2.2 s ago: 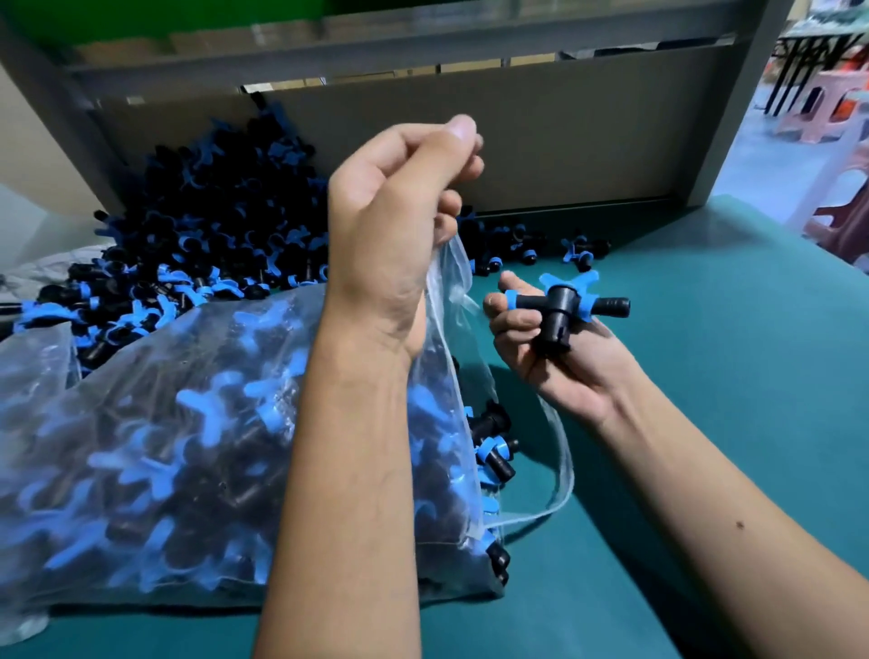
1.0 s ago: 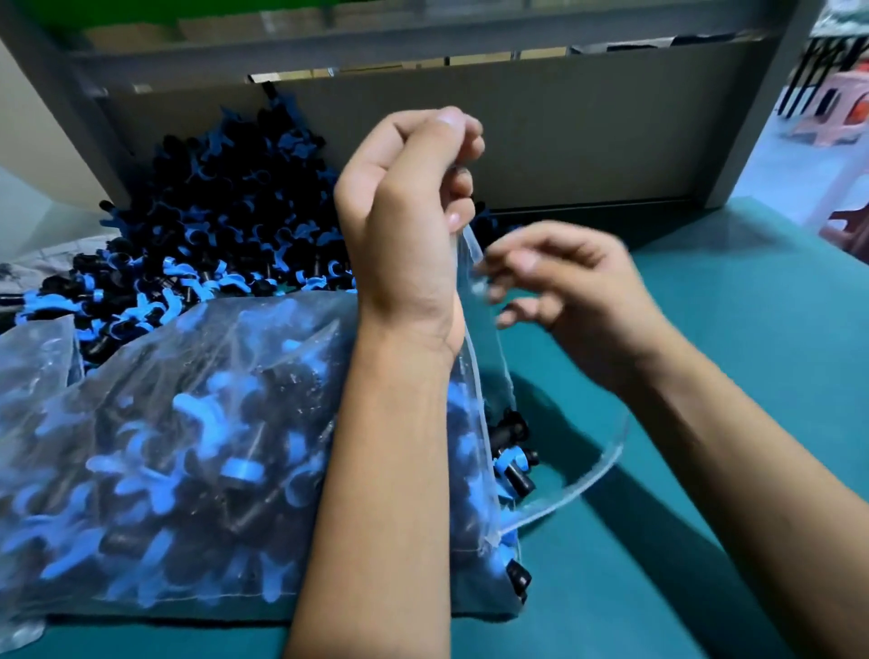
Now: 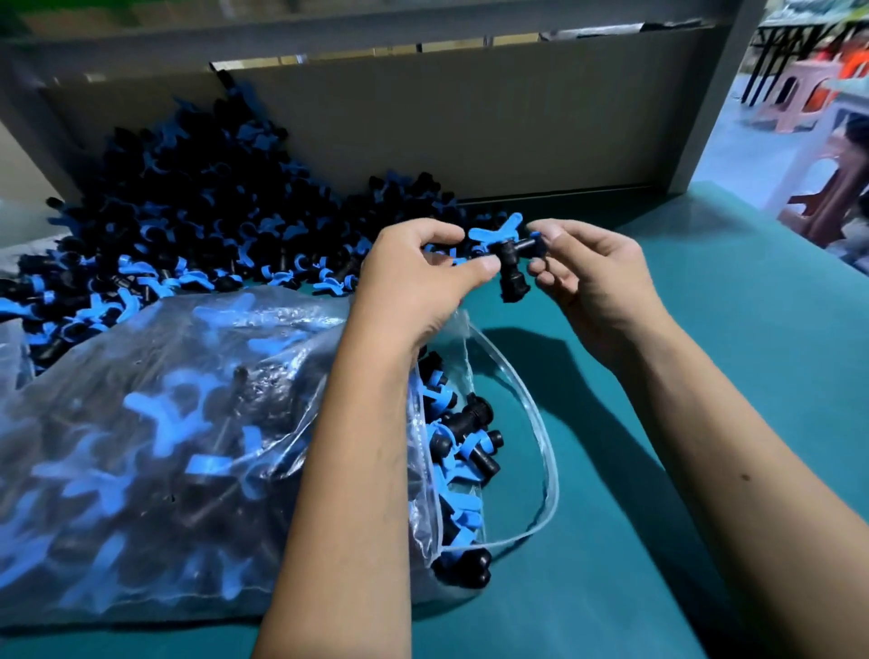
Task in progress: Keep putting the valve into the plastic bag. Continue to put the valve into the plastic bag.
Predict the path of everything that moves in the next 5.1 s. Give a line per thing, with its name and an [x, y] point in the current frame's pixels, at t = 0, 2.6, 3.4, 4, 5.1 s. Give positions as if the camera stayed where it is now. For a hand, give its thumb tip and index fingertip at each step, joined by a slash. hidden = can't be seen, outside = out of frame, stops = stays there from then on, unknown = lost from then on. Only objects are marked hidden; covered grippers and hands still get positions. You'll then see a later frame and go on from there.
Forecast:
translucent plastic bag of valves: [210, 462] [181, 466] [199, 450] [203, 463] [200, 457]
black valve with blue handle: hidden hidden hidden [501, 261] [539, 265]
left hand: [493, 256]/[470, 239] [449, 97]/[459, 139] [415, 162]/[418, 202] [498, 257]/[477, 246] [418, 106]/[446, 150]
right hand: [539, 231]/[529, 233] [370, 347]/[363, 340] [437, 279]/[437, 257] [522, 240]/[509, 245] [501, 278]/[494, 249]

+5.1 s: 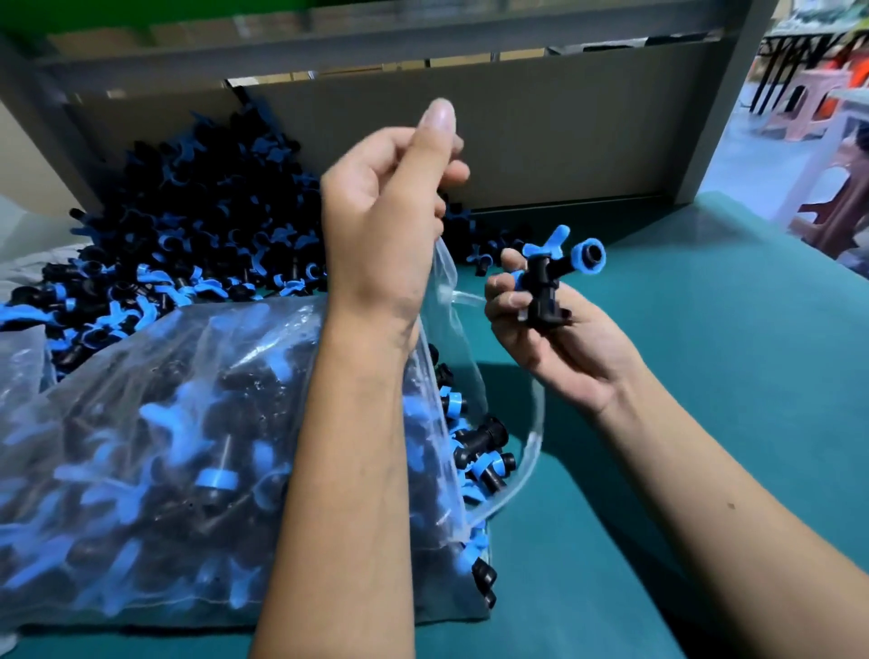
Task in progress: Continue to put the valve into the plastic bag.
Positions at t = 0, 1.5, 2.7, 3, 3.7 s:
black valve with blue handle: hidden hidden [539, 269] [510, 272] [518, 273]
left hand: [430, 124]/[456, 166] [480, 137]/[481, 178] [503, 246]/[481, 259] [503, 277]/[484, 288] [504, 256]/[473, 290]
right hand: [508, 288]/[502, 260] [395, 397]/[399, 390] [569, 258]/[551, 254] [526, 256]/[511, 265] [549, 260]/[537, 261]

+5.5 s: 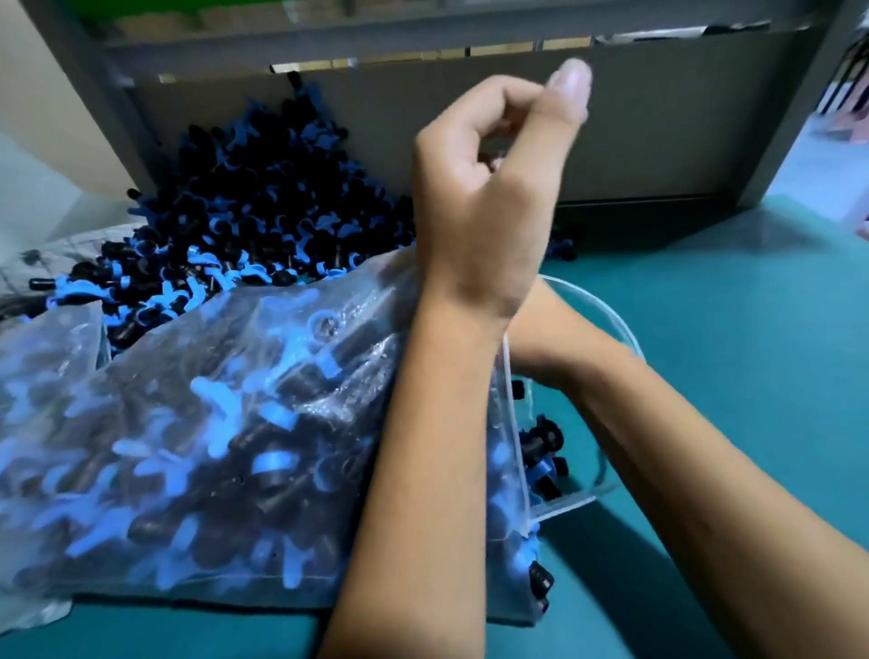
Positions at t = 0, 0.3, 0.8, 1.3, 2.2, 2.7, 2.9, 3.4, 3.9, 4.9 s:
translucent plastic bag of valves: [265, 442] [284, 436] [297, 440] [287, 443] [284, 444] [284, 449] [291, 441] [274, 442] [276, 438] [286, 426]
black valve with blue handle: [562, 245] [562, 245] [570, 265] [649, 286] [645, 277] [626, 269] [644, 252] hidden hidden hidden
left hand: [554, 92]/[561, 153] [505, 147]/[528, 172] [553, 260]/[550, 279] [567, 276]/[565, 277] [583, 272]/[565, 288] [591, 217]/[552, 288] [532, 137]/[530, 222] [657, 80]/[635, 169] [548, 109]/[568, 149] [523, 273]/[516, 297]
right hand: [423, 324]/[433, 310] [565, 243]/[550, 239] [556, 279]/[554, 273] [610, 264]/[598, 269] [592, 270]/[595, 270] [568, 287]/[557, 276] [618, 274]/[588, 278] [460, 342]/[475, 352] [426, 334]/[416, 326] [502, 265]/[500, 237]

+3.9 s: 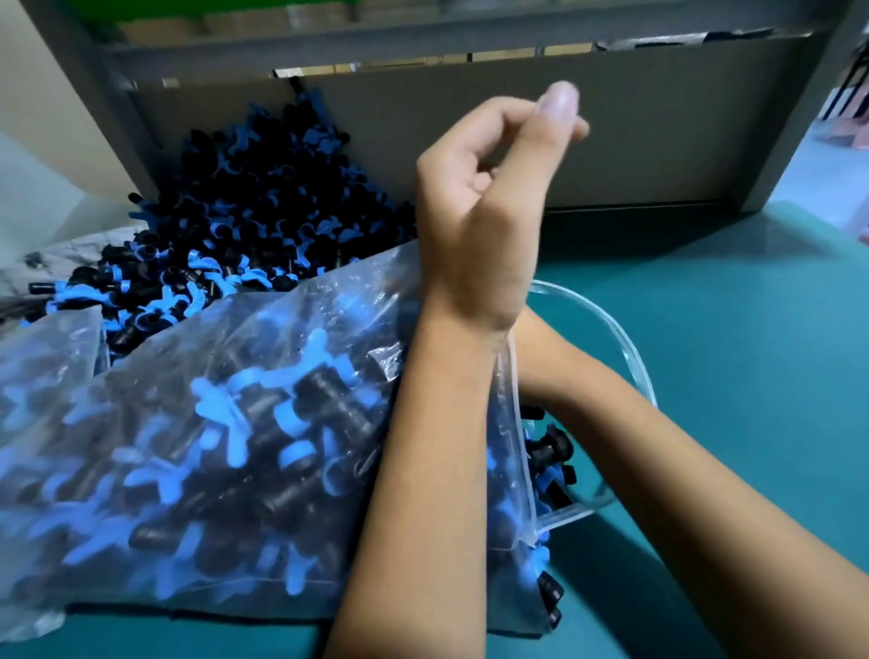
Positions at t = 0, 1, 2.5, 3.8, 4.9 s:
translucent plastic bag of valves: [272, 448] [284, 433] [296, 452] [272, 452] [282, 455]
black valve with blue handle: hidden [506, 253] [589, 291] hidden hidden
left hand: [549, 117]/[570, 157] [524, 279]/[517, 303] [578, 280]/[543, 311] [584, 87]/[589, 167] [555, 260]/[531, 272]
right hand: [426, 341]/[416, 334] [502, 270]/[501, 243] [631, 280]/[630, 276] [428, 367]/[438, 355] [606, 321]/[599, 306]

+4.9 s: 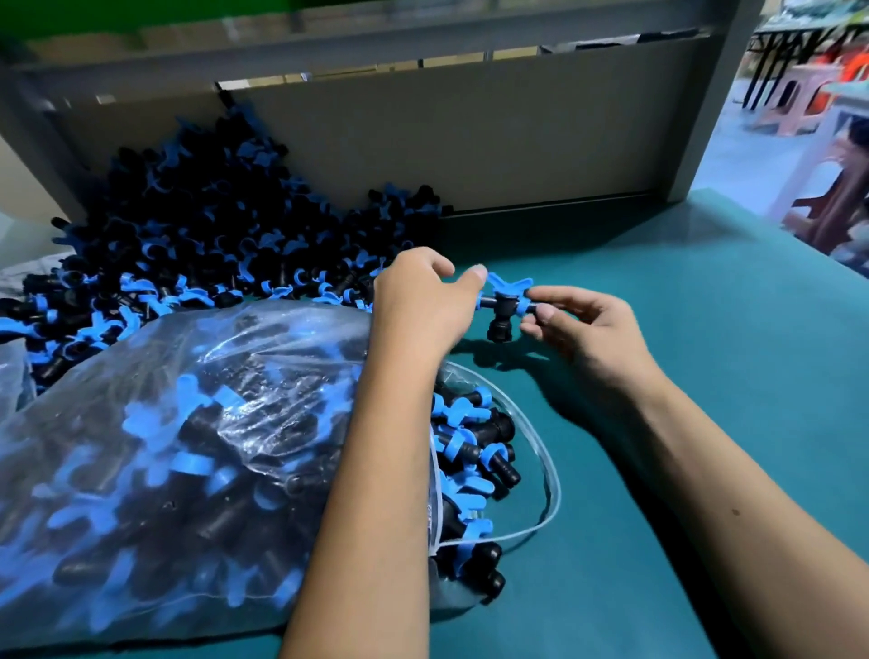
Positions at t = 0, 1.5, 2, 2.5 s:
translucent plastic bag of valves: [217, 476] [226, 471] [187, 474] [173, 478]
black valve with blue handle: [505, 306] [494, 286] [475, 354] [206, 442]
left hand: [478, 260]/[460, 273] [523, 247]/[492, 288] [486, 98]/[482, 177] [521, 88]/[507, 178]
right hand: [537, 314]/[529, 300] [490, 319]/[498, 289] [491, 356]/[478, 336] [364, 397]/[359, 388]

